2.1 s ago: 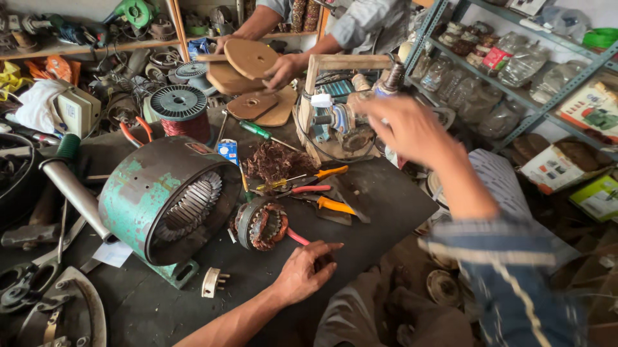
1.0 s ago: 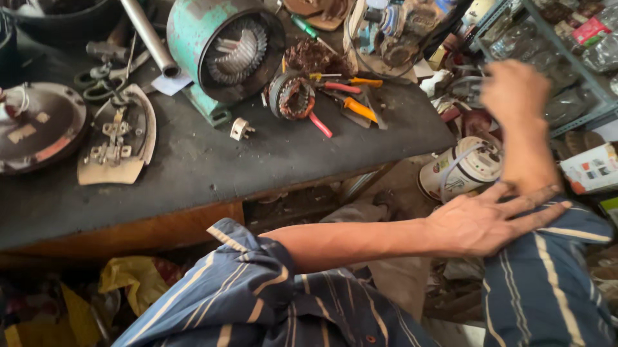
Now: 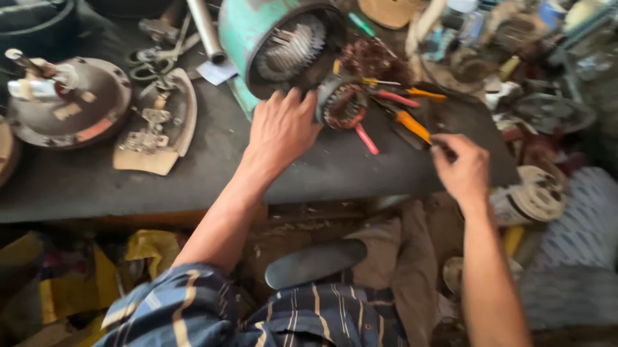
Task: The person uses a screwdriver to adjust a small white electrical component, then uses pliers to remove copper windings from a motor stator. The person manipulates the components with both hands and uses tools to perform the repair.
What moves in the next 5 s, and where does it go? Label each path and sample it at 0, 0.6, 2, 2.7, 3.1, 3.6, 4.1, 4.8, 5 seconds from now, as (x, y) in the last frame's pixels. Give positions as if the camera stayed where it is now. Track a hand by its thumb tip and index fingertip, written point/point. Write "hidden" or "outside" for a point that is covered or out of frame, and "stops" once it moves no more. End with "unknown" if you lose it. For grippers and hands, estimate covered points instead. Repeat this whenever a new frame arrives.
small motor stator with copper windings: (342, 102) (342, 102) (339, 136) (319, 136) (319, 134) (321, 137) (318, 142) stops
red-handled pliers: (372, 111) (372, 111) (372, 109) (369, 110) (371, 112) (392, 190) (387, 203) (351, 184) (350, 184)
small white electrical component: (272, 135) (260, 138) (244, 138) stops
left hand: (322, 126)/(316, 97) (271, 138)/(278, 98) (358, 115)/(371, 95) (344, 127)/(362, 100) (345, 121)/(357, 94) (349, 122)/(357, 94) (347, 140)/(363, 118) (350, 131)/(358, 109) (351, 132)/(358, 109)
right hand: (434, 147)/(434, 134) (359, 143)/(370, 123) (373, 139)/(373, 130) (363, 135)/(384, 97) (377, 140)/(385, 124) (412, 216)/(405, 221) (377, 235)/(376, 231) (372, 216)/(366, 186) (372, 214)/(370, 186)

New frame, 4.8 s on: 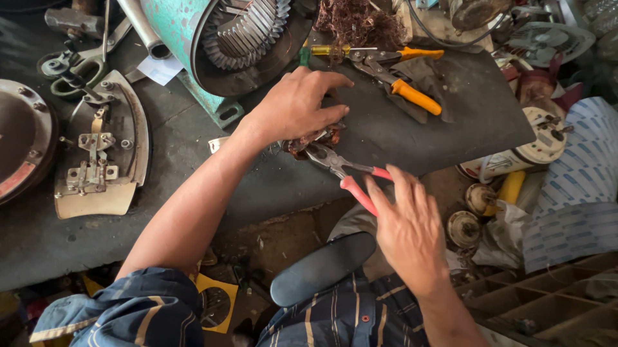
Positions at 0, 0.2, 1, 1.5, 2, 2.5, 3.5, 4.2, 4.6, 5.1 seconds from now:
red-handled pliers: (353, 176) (352, 177) (329, 189) (360, 177) (348, 172) (360, 168) (347, 173) (347, 180) (348, 183) (336, 186)
left hand: (343, 113)/(348, 83) (344, 114)/(348, 84) (338, 100)/(343, 64) (339, 102)/(343, 68) (347, 115)/(352, 80) (347, 115)/(352, 80) (341, 106)/(350, 64) (339, 99)/(345, 55) (347, 113)/(356, 66) (344, 108)/(354, 61)
right hand: (381, 207)/(370, 175) (381, 206)/(375, 175) (344, 229)/(342, 226) (372, 214)/(371, 194) (377, 203)/(373, 177) (394, 194)/(388, 173) (358, 209)/(353, 206) (357, 214)/(350, 195) (376, 213)/(371, 193) (343, 223)/(339, 221)

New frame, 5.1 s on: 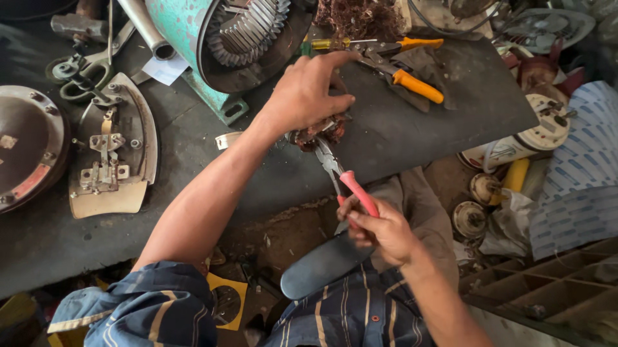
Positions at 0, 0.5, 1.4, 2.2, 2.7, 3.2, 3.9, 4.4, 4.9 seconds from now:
red-handled pliers: (342, 178) (346, 176) (343, 180) (345, 175) (348, 176) (343, 172) (344, 170) (344, 160) (347, 161)
left hand: (347, 100)/(355, 53) (344, 94)/(348, 46) (346, 96)/(349, 47) (346, 94)/(349, 46) (349, 97)/(350, 49) (347, 96)/(347, 49) (346, 96)/(353, 39) (337, 90)/(341, 39) (346, 97)/(354, 45)
right hand: (350, 215)/(346, 213) (355, 213)/(351, 194) (362, 215)/(361, 195) (360, 211)/(362, 189) (364, 209)/(364, 183) (364, 200)/(361, 183) (355, 208)/(343, 193) (368, 187)/(367, 175) (369, 204)/(368, 191)

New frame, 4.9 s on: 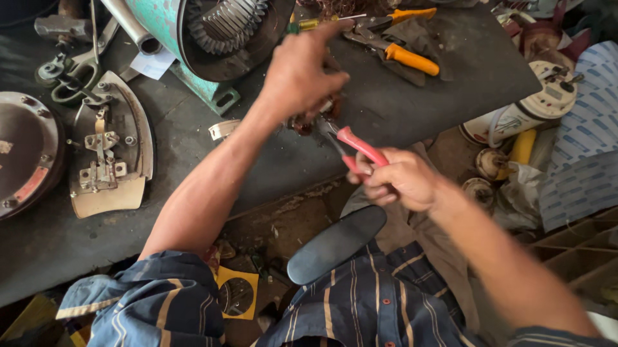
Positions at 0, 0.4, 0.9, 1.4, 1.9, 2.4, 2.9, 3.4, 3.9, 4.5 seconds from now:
red-handled pliers: (346, 143) (346, 146) (354, 157) (348, 155) (335, 168) (349, 163) (338, 161) (328, 168) (353, 168) (345, 151)
left hand: (338, 76)/(343, 20) (332, 69)/(329, 16) (342, 82)/(344, 31) (336, 76)/(335, 21) (336, 77)/(336, 18) (337, 79)/(338, 24) (331, 73)/(329, 21) (335, 79)/(337, 17) (332, 70)/(325, 21) (332, 69)/(328, 25)
right hand: (370, 184)/(369, 171) (366, 182)/(343, 162) (387, 183)/(378, 157) (367, 191)/(362, 186) (349, 204)/(338, 191) (372, 194)/(364, 165) (358, 192)/(354, 189) (335, 208)/(331, 201) (372, 206)/(370, 179) (368, 180)/(364, 151)

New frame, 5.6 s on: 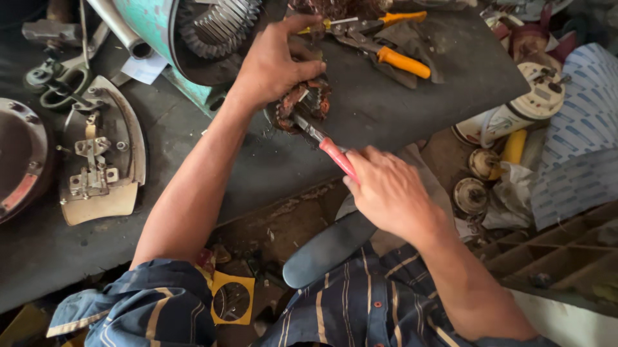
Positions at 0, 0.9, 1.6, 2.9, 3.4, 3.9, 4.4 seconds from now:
small motor stator with copper windings: (299, 104) (302, 111) (301, 109) (304, 113) (302, 108) (306, 96) (315, 94)
red-handled pliers: (328, 146) (333, 155) (327, 165) (386, 105) stops
left hand: (319, 70)/(318, 19) (327, 76)/(331, 30) (324, 85)/(334, 43) (341, 61)/(314, 73) (322, 36)/(313, 13) (315, 30)/(328, 3) (315, 78)/(342, 39)
right hand: (349, 179)/(349, 163) (350, 183)/(346, 177) (356, 210)/(331, 191) (323, 127)/(346, 72) (306, 110)/(321, 42) (317, 84)/(321, 54) (330, 88)/(328, 59)

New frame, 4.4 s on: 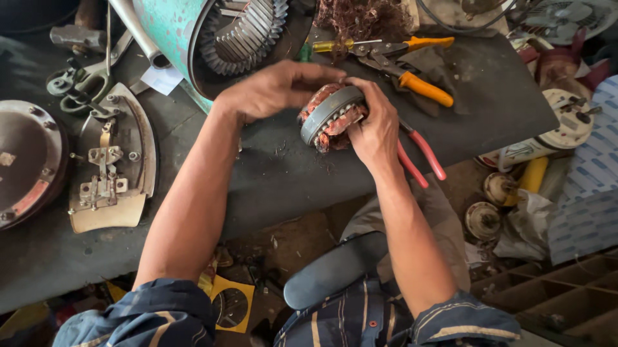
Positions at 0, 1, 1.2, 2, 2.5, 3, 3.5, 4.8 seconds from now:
small motor stator with copper windings: (332, 117) (328, 122) (330, 121) (327, 130) (325, 130) (324, 129) (324, 132) (319, 135)
yellow-handled screwdriver: (345, 44) (345, 44) (345, 44) (345, 44) (345, 44) (345, 44) (345, 44) (326, 56)
left hand: (333, 101)/(364, 64) (330, 114)/(376, 66) (341, 111)/(375, 57) (347, 112)/(369, 83) (349, 116)/(365, 81) (346, 109)/(363, 82) (350, 116)/(366, 81) (347, 118)/(359, 86)
right hand: (347, 110)/(348, 81) (348, 117)/(341, 84) (352, 116)/(342, 82) (333, 160)/(342, 133) (333, 157)/(336, 146) (345, 165)/(346, 142) (377, 142)/(380, 127) (313, 66)/(307, 15)

